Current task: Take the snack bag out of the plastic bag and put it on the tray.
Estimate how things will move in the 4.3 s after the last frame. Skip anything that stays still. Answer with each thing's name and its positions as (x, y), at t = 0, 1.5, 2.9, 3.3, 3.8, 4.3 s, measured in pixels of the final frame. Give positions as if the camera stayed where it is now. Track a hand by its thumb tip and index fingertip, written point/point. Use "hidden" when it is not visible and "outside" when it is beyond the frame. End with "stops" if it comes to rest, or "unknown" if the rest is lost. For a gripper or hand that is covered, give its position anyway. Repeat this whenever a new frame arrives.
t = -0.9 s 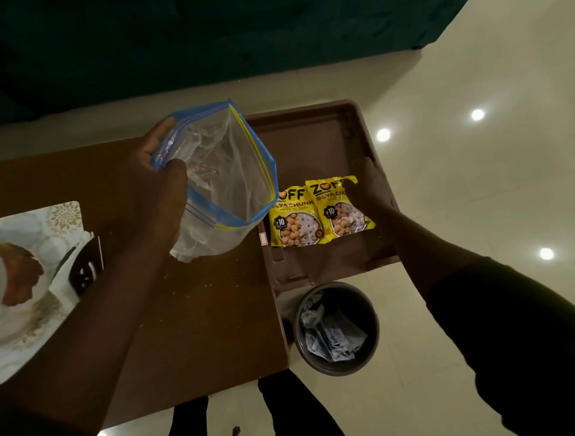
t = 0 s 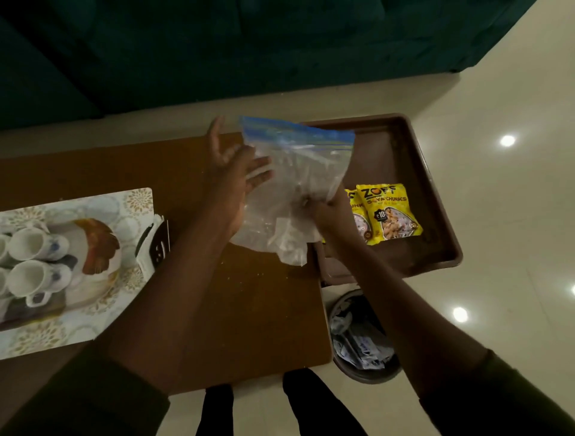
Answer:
clear zip bag with blue seal: (289, 189) (279, 224) (314, 276) (355, 315) (376, 325) (368, 322)
left hand: (252, 149)/(227, 121) (250, 215)/(236, 197) (313, 245)/(326, 270) (366, 294)/(363, 307) (382, 301)/(379, 315) (382, 268)/(382, 278)
right hand: (309, 207)/(306, 184) (304, 215)/(315, 191) (285, 284)/(321, 264) (362, 323)/(371, 307) (379, 338)/(409, 322) (441, 297)/(447, 287)

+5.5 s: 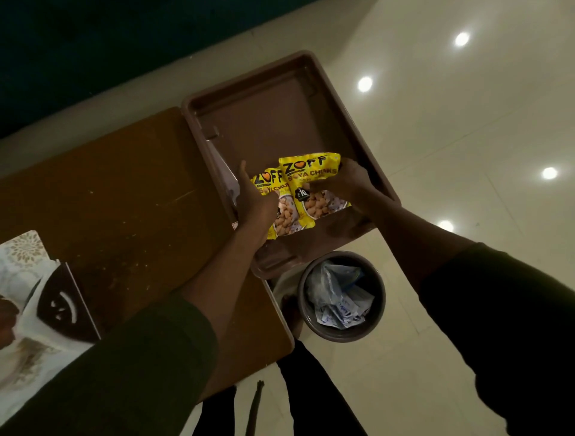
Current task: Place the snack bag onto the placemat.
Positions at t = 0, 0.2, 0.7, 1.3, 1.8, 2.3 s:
yellow soya chunks packet: (279, 204) (278, 205) (208, 178) outside outside outside
yellow soya chunks packet: (314, 187) (312, 186) (279, 157) outside outside outside
left hand: (273, 192)/(243, 160) (265, 193)/(244, 157) (185, 161)/(180, 162) outside outside outside
right hand: (304, 182)/(325, 171) (307, 185)/(322, 171) (275, 157)/(279, 144) outside outside outside

